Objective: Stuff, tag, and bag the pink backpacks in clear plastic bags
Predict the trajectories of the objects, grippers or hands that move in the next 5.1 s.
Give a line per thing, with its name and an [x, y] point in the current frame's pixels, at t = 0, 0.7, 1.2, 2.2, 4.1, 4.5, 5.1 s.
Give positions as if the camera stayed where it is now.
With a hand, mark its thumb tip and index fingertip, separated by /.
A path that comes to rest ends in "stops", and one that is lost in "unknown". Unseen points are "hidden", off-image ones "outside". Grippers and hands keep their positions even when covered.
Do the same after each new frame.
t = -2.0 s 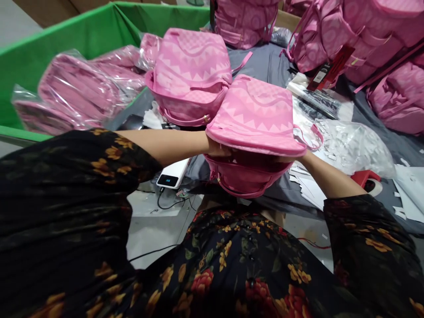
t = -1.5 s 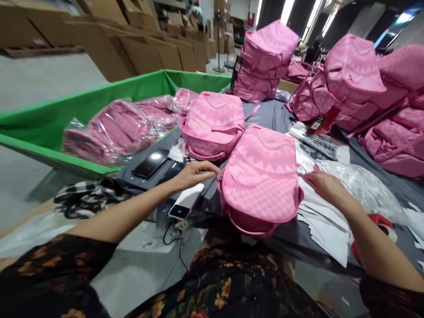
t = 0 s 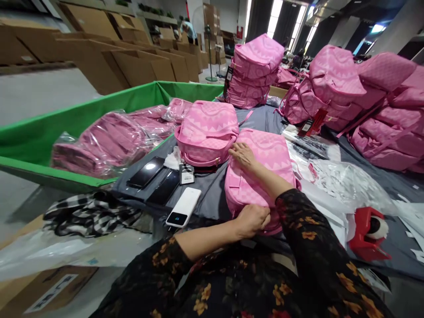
pink patterned backpack: [261, 177] [268, 179] [266, 171] [270, 169] [266, 169] [258, 176] [255, 169]
red hang tag: hidden hidden hidden hidden hidden [263, 247] [267, 231]
left hand: [265, 216]/[261, 222] [263, 211]/[263, 212] [269, 211]/[268, 209] [278, 227]/[278, 219] unknown
right hand: [235, 154]/[231, 153] [300, 214]/[295, 214] [299, 185]/[296, 185] [257, 221]/[254, 225] [225, 206]/[224, 206] [275, 228]/[271, 222] [326, 235]/[330, 233]

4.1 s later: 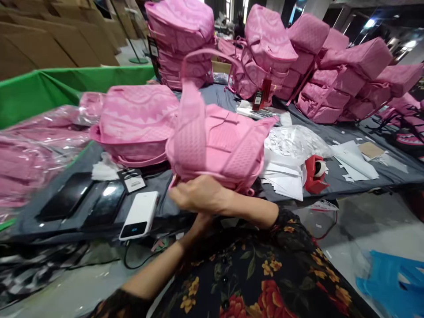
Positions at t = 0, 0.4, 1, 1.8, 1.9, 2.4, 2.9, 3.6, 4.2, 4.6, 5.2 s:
pink patterned backpack: [219, 146] [212, 155] [210, 149] stops
white tissue paper sheet: hidden hidden [286, 184] [283, 184] [277, 188] [264, 215] [268, 208] [251, 207] [231, 209] [238, 207] [232, 227]
red hang tag: hidden [236, 216] [237, 202] [225, 210] [223, 211] [218, 211] [228, 204] [228, 218] [222, 207] [230, 210] hidden
right hand: [178, 194]/[179, 195] [235, 195]/[233, 191] [287, 186]/[291, 184] [282, 180]/[285, 183] [283, 183]/[285, 188] [265, 203]/[268, 196] [261, 193]/[271, 198] [229, 192]/[239, 196] [227, 192]/[234, 196] [233, 186]/[235, 189] [223, 199]/[221, 197]

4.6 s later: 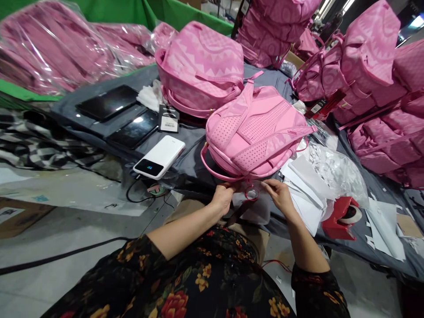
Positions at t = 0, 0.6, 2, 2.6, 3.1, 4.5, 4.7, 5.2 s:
white tissue paper sheet: [252, 207] [237, 224] [236, 222] [240, 223] [242, 220] [244, 218] [241, 219] [238, 217]
left hand: [245, 183]/[240, 181] [243, 182]/[241, 185] [240, 192]/[240, 188] [250, 189]/[246, 184] [249, 189]/[242, 187] [255, 190]/[249, 184] [254, 192]/[251, 184] [252, 188]/[250, 185]
right hand: [259, 183]/[256, 187] [242, 190]/[240, 187] [244, 186]/[244, 189] [247, 182]/[246, 187] [343, 223]/[338, 224] [245, 186]/[251, 189] [248, 185]/[251, 186] [250, 189]/[250, 188]

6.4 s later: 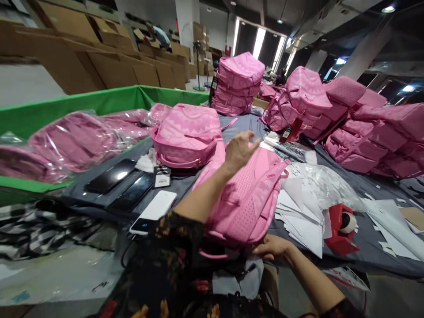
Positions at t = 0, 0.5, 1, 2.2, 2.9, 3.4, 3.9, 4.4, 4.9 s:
pink patterned backpack: [240, 194] [237, 204] [237, 208] [236, 203] [234, 207] [231, 213] [230, 220] [234, 212] [235, 213]
white tissue paper sheet: [244, 277] hidden hidden [267, 223] stops
left hand: [255, 141]/[251, 139] [223, 143]/[220, 141] [228, 129]/[219, 130] [270, 157]/[268, 162] [245, 204]/[230, 196] [238, 151]/[239, 146] [235, 162]/[232, 161] [252, 175]/[247, 163] [249, 175]/[247, 167]
right hand: [251, 253]/[255, 255] [265, 178]/[263, 178] [229, 143]/[225, 143] [293, 150]/[294, 154] [257, 151]/[261, 149] [257, 157]/[258, 151] [252, 167]/[251, 166] [253, 161]/[251, 157] [256, 163]/[256, 157]

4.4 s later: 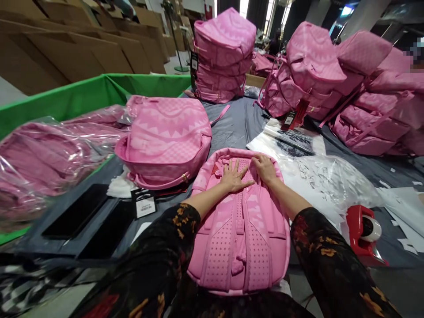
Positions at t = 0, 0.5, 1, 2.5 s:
pink patterned backpack: [238, 221] [241, 220] [241, 220] [239, 194]
left hand: [255, 181]/[248, 165] [252, 181]/[249, 169] [248, 178]/[249, 170] [248, 212]/[252, 207]
right hand: [255, 162]/[252, 157] [259, 162]/[258, 154] [232, 157]/[233, 154] [231, 231]/[229, 223]

